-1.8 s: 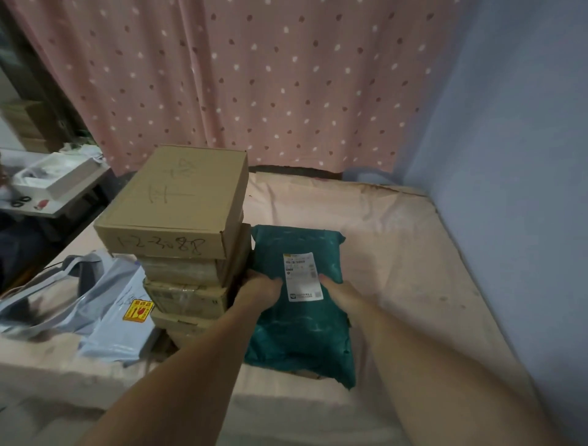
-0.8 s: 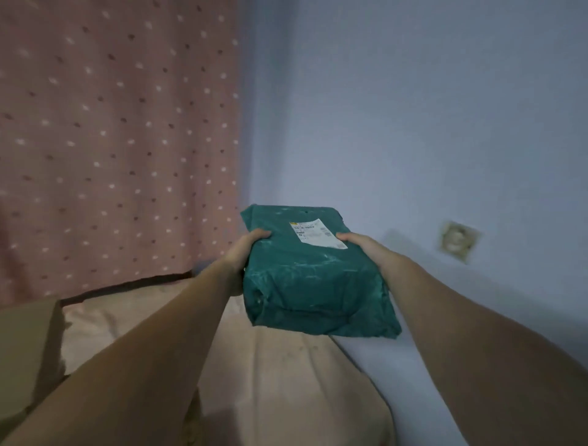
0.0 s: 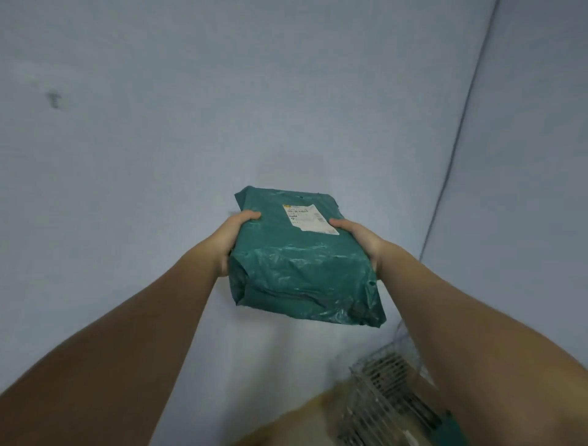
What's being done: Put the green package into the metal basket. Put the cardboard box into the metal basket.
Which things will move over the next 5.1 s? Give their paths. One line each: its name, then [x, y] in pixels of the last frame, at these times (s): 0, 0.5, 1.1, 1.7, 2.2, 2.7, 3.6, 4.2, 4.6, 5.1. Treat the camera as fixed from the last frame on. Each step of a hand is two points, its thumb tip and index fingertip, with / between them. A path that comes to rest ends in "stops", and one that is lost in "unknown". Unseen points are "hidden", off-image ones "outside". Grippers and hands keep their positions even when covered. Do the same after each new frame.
green plastic package: [303, 256] [464, 278] [475, 300] [440, 373] [429, 392] [427, 397] [431, 359] hidden hidden hidden
left hand: [264, 216]/[269, 231] [433, 241]/[435, 253] [460, 277]/[457, 287] [427, 355]/[422, 361] [413, 382]/[410, 378] [412, 394]/[408, 382] [439, 347]/[443, 342] [432, 209]/[423, 195] [318, 190]/[299, 174] outside
right hand: [330, 225]/[320, 241] [494, 260]/[481, 272] [501, 299]/[493, 309] [455, 376]/[454, 390] [437, 411]/[437, 419] [434, 414]/[438, 425] [460, 349]/[470, 347] [452, 210]/[460, 199] [332, 187]/[331, 171] [54, 237]/[31, 201]

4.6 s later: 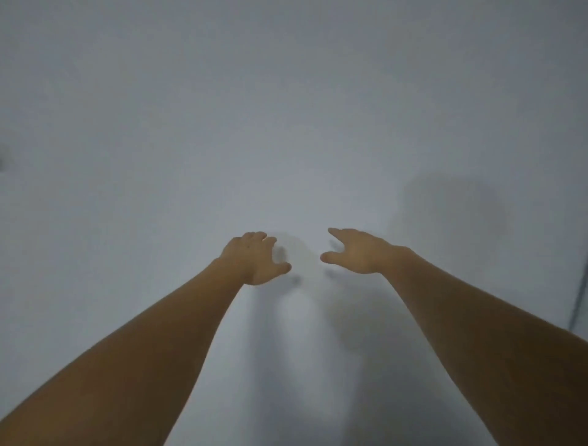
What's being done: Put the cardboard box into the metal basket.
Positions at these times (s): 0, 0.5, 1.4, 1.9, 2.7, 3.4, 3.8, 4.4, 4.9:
left hand: [292, 260]/[275, 232] outside unknown
right hand: [321, 255]/[331, 227] outside unknown

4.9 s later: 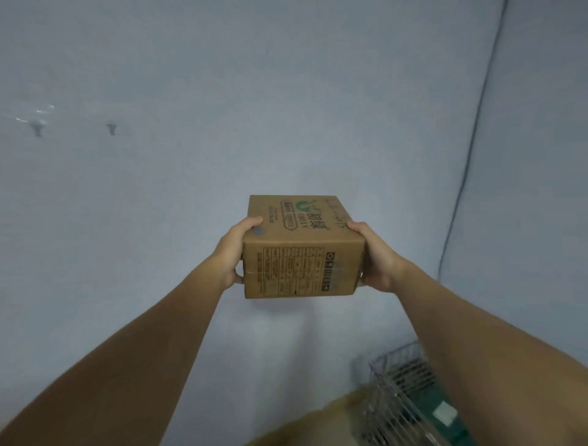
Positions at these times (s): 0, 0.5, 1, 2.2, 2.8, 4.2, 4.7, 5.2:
cardboard box with green logo: [301, 245] [496, 249] [586, 299] [461, 396] [455, 394] stops
left hand: [260, 218]/[267, 229] [461, 222]/[464, 231] [554, 272]/[555, 279] [450, 386]/[441, 378] [452, 384]/[446, 378] [308, 191]/[283, 171] [8, 272]/outside unknown
right hand: [348, 221]/[330, 236] [558, 239]/[532, 252] outside [474, 414]/[483, 416] [479, 389]/[488, 396] [327, 193]/[321, 174] [93, 251]/[60, 218] unknown

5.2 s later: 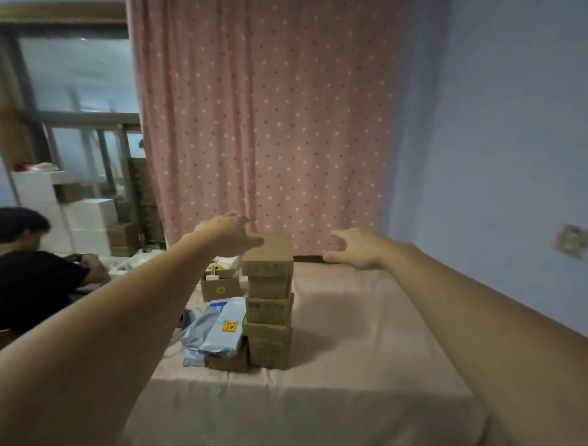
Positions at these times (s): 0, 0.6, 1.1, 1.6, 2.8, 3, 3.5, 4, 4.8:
flat cardboard box with handwritten numbers: [269, 255] [269, 255] [268, 257] [278, 222] hidden hidden hidden hidden hidden
left hand: [266, 238]/[247, 216] [254, 234]/[236, 229] [253, 240]/[245, 254] [263, 207]/[262, 221] unknown
right hand: [322, 255]/[332, 227] [304, 238]/[315, 229] [286, 237]/[293, 244] [293, 209]/[292, 226] unknown

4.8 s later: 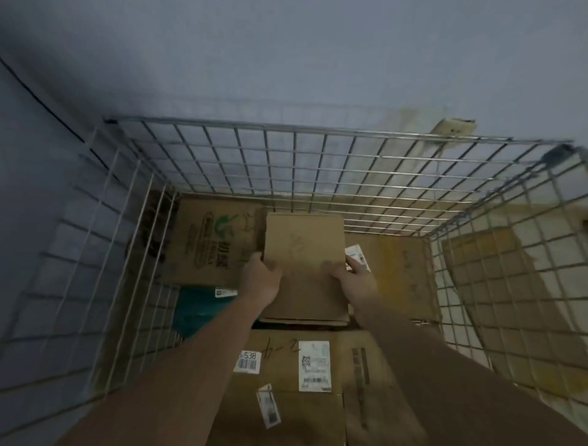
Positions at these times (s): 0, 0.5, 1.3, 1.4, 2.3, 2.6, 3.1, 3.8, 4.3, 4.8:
flat cardboard box with handwritten numbers: [305, 265] [298, 254] [294, 270] stops
left hand: [280, 263]/[267, 258] [294, 270]/[270, 248] [277, 113]/[249, 54] outside unknown
right hand: [330, 265]/[335, 255] [321, 260]/[330, 252] [360, 98]/[370, 47] outside unknown

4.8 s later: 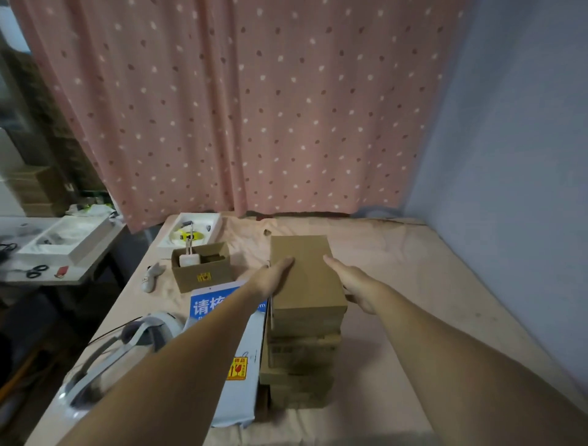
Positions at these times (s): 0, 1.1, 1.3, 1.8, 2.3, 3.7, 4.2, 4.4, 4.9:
small plain cardboard box: [306, 281] outside outside hidden hidden hidden hidden hidden hidden
left hand: [294, 257]/[286, 276] outside outside unknown
right hand: [320, 252]/[321, 272] outside unknown

